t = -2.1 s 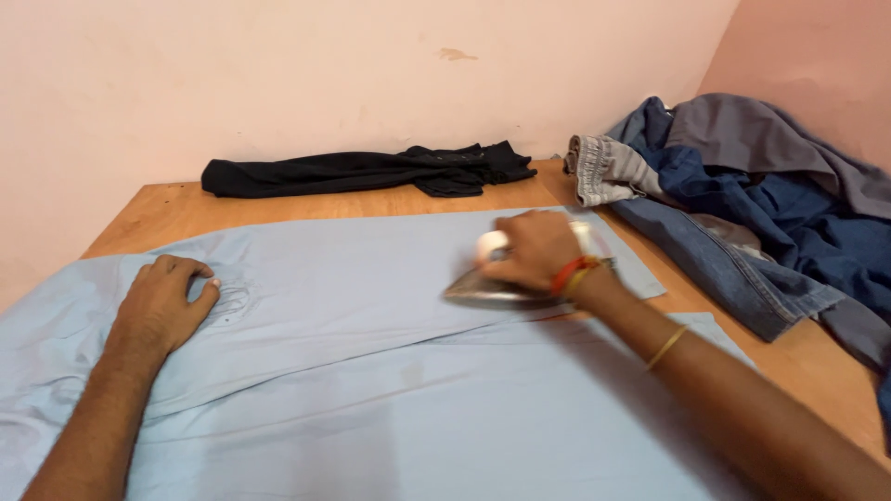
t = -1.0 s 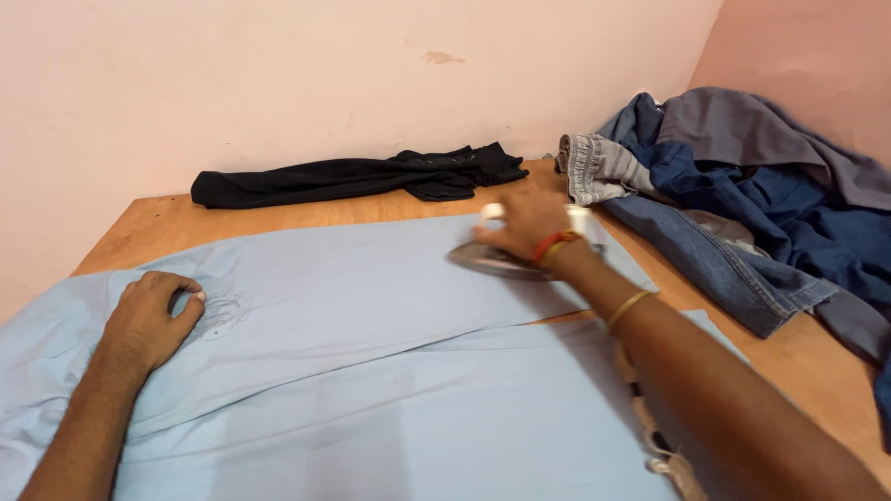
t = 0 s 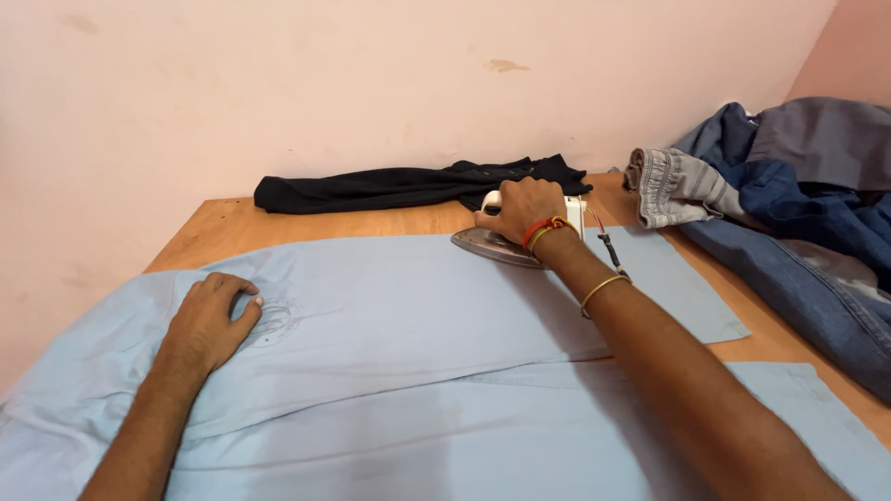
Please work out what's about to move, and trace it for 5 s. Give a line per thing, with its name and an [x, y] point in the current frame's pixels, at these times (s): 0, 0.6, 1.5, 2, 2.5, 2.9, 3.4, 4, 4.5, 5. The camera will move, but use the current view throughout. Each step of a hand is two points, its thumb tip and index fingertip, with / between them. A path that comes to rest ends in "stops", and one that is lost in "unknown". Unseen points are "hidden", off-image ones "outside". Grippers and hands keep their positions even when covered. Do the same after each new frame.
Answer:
white and steel clothes iron: [521, 235] [540, 313] [492, 269] [542, 263] [501, 250] [417, 290] [376, 229] [610, 251] [547, 290] [391, 243]
right hand: [481, 219]/[514, 217] [491, 298]/[531, 278] [444, 259]/[482, 241] [495, 249]/[534, 235] [451, 235]/[491, 223] [362, 281]/[408, 258] [324, 220]/[363, 204] [553, 230]/[588, 217] [491, 274]/[534, 259] [339, 232]/[382, 220]

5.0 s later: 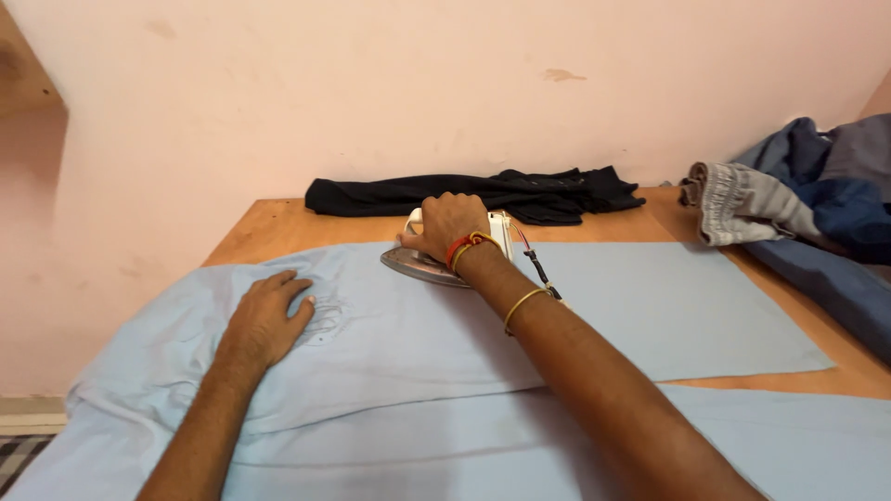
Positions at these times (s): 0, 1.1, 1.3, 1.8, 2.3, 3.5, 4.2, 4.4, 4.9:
white and steel clothes iron: [447, 253] [686, 288] [730, 302] [707, 276] [691, 270] [603, 250] [705, 274] [698, 262] [646, 314]
right hand: [397, 240]/[438, 230] [624, 265]/[662, 255] [666, 271]/[712, 271] [652, 250]/[686, 244] [642, 241]/[685, 240] [560, 228]/[598, 225] [653, 244]/[688, 238] [646, 224]/[688, 231] [592, 292]/[632, 283]

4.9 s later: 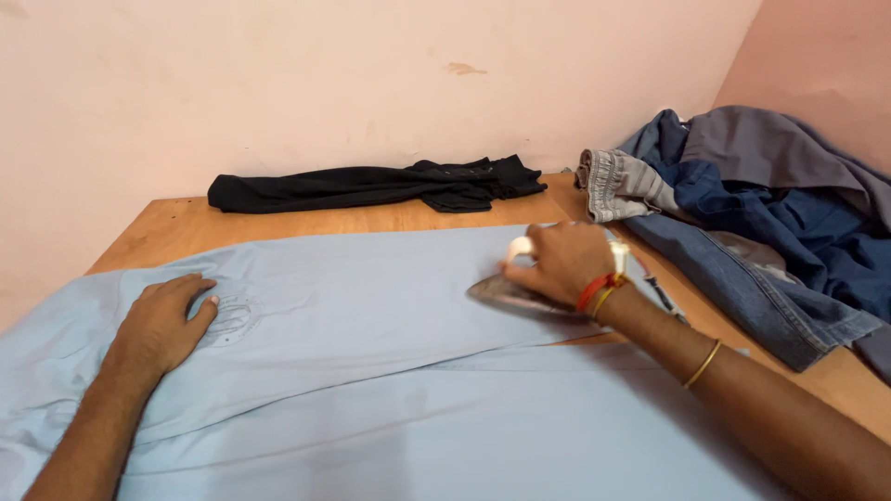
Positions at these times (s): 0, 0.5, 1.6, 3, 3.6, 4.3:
white and steel clothes iron: [548, 285] [444, 246] [324, 262] [609, 261] [365, 299] [314, 304]
left hand: [214, 301]/[210, 284] [214, 301]/[210, 282] [216, 306]/[210, 288] [204, 306]/[201, 288] [205, 307]/[200, 290] [196, 308]/[193, 292]
right hand: [500, 268]/[537, 258] [402, 225]/[438, 222] [261, 250]/[306, 232] [561, 232]/[603, 234] [310, 283]/[359, 262] [255, 303]/[307, 273]

